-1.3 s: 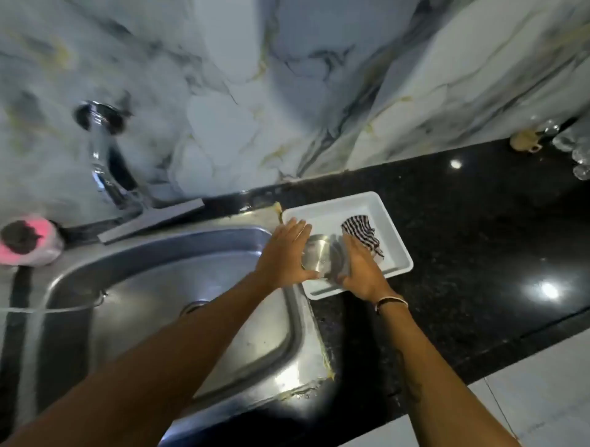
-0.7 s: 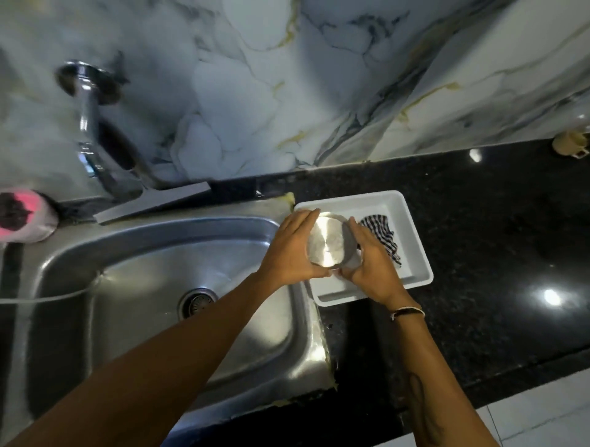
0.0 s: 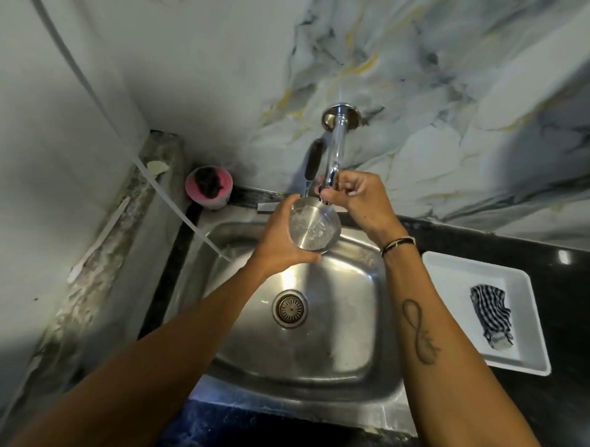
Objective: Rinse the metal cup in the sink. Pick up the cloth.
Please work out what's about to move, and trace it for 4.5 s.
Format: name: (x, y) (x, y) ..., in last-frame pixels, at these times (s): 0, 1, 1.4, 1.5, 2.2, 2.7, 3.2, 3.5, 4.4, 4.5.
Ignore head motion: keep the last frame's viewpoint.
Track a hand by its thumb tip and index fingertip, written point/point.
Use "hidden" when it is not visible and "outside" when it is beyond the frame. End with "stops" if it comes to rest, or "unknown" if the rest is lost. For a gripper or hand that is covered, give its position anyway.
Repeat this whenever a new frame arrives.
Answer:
small steel cup: (313, 224) (310, 215) (308, 229) (315, 227) (317, 235) (278, 259) (285, 262) (316, 273) (346, 288) (337, 292)
black and white checked cloth: (491, 315) (491, 315) (491, 315) (491, 315) (491, 315) (491, 315) (491, 315) (491, 315) (345, 283) (325, 283)
left hand: (325, 262)/(306, 198) (328, 248)/(306, 197) (320, 263)/(299, 206) (324, 262)/(304, 205) (320, 269)/(308, 212) (263, 262)/(297, 238) (290, 258)/(309, 253) (318, 302)/(306, 252) (356, 326)/(348, 268) (352, 329)/(342, 264)
right hand: (321, 197)/(323, 190) (312, 187)/(327, 186) (310, 187)/(327, 186) (309, 188)/(327, 186) (327, 197)/(323, 186) (328, 194)/(323, 187) (329, 197)/(325, 192) (422, 271)/(432, 249) (369, 310)/(353, 290) (341, 306)/(326, 290)

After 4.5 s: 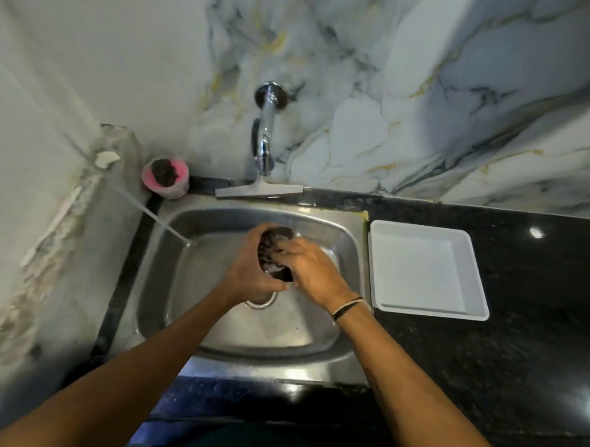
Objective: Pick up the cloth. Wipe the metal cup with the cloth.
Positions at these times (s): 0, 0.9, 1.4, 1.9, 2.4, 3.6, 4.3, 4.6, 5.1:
small steel cup: (277, 253) (227, 238) (233, 229) (235, 223) (230, 252) (246, 227) (234, 226) (230, 218) (245, 227)
black and white checked cloth: (273, 251) (239, 232) (265, 231) (261, 199) (247, 201) (257, 174) (245, 181) (249, 199) (271, 187)
left hand: (292, 284)/(281, 228) (235, 279)/(237, 200) (243, 267)/(223, 188) (231, 219)/(246, 213) (224, 238)/(267, 232) (228, 198)/(268, 203) (214, 196)/(255, 193) (203, 194)/(255, 195) (236, 201)/(273, 203)
right hand: (283, 266)/(270, 254) (259, 251)/(245, 235) (256, 229)/(253, 198) (276, 246)/(252, 190) (287, 233)/(251, 178) (276, 190)/(252, 160) (256, 214)/(238, 168) (250, 233)/(230, 189) (282, 220)/(269, 179)

